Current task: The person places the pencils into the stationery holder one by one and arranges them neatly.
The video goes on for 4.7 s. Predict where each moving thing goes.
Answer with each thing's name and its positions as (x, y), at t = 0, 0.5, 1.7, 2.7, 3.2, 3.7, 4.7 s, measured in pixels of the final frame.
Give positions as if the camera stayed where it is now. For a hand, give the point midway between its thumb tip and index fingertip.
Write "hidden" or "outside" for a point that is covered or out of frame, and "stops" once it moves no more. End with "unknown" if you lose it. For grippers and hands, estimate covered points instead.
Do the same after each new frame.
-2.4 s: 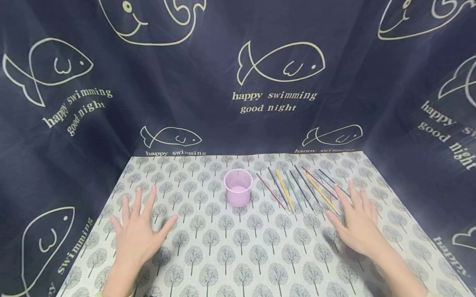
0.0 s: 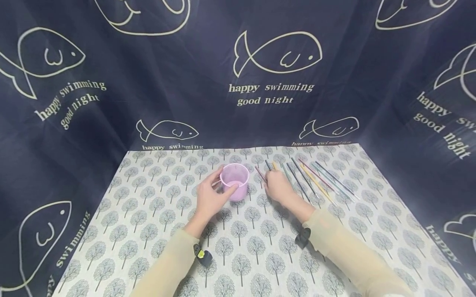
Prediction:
dark red pencil: (267, 183) (263, 157) (226, 164) stops
black pencil: (277, 181) (277, 181) (277, 181) (277, 181) (277, 181) (276, 180) (240, 142)
right hand: (271, 182) (267, 157) (231, 166) (239, 164) (277, 164) (279, 181) (246, 145)

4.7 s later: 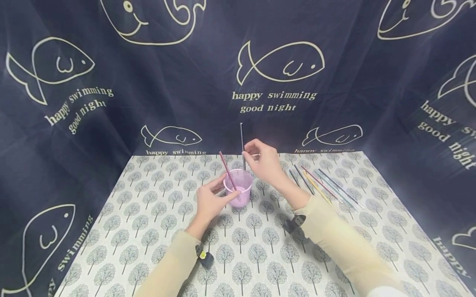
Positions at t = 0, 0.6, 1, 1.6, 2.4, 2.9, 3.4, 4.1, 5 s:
black pencil: (242, 148) (231, 168) stops
yellow pencil: (284, 188) (284, 188) (284, 188) (284, 188) (285, 190) (281, 171) (260, 146) (235, 166) (231, 170)
right hand: (249, 152) (237, 172) (238, 176) (275, 163) (288, 188) (285, 169) (266, 147) (240, 167) (261, 158)

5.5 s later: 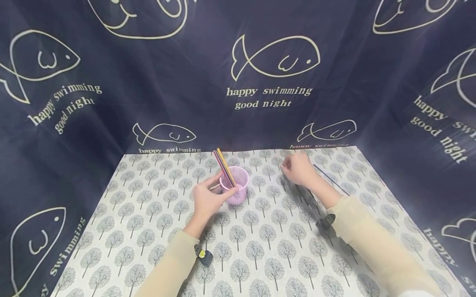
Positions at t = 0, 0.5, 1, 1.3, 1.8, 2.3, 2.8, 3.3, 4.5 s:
teal pencil: (289, 186) (288, 186) (284, 182) (275, 161) (248, 144) (237, 157) (231, 165) stops
right hand: (288, 166) (294, 180) (288, 176) (277, 155) (253, 142) (242, 154) (235, 165) (235, 165) (300, 171)

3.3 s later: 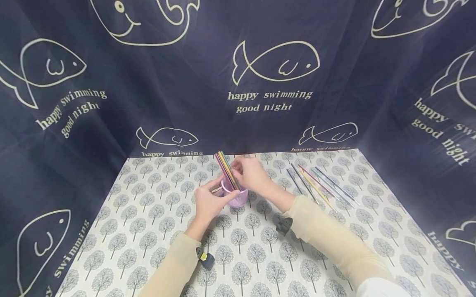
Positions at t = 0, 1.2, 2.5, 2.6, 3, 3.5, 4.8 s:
dark gray pencil: (297, 188) (297, 188) (262, 150) (256, 147) (238, 155) (233, 168) (234, 169)
right hand: (237, 168) (301, 174) (268, 150) (261, 148) (244, 154) (239, 167) (285, 158)

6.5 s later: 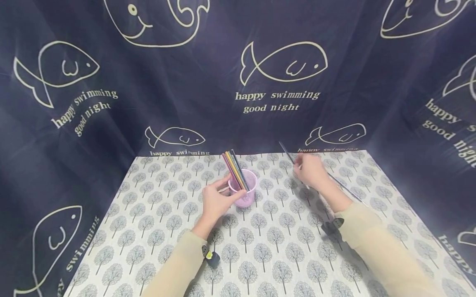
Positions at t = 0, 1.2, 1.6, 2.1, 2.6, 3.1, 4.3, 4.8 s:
dark blue pencil: (295, 164) (236, 164) (239, 169) stops
yellow pencil: (322, 189) (322, 189) (322, 189) (322, 189) (322, 189) hidden (323, 187) (312, 166)
right hand: (301, 165) (241, 171) (242, 177) (243, 180) (254, 166) (289, 160) (329, 190) (316, 163)

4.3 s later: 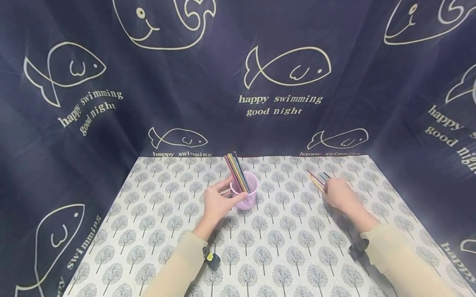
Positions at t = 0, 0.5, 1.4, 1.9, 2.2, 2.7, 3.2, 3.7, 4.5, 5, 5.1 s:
yellow pencil: (324, 191) (314, 169) (256, 149) (243, 170) (240, 172) stops
red pencil: (324, 185) (324, 185) (324, 185) (324, 185) (324, 185) (324, 185) (324, 185) (324, 185) (325, 185) (311, 173) (305, 168)
right hand: (331, 194) (318, 167) (261, 152) (248, 173) (246, 176) (247, 177) (278, 158) (321, 165) (332, 187) (317, 174) (311, 170)

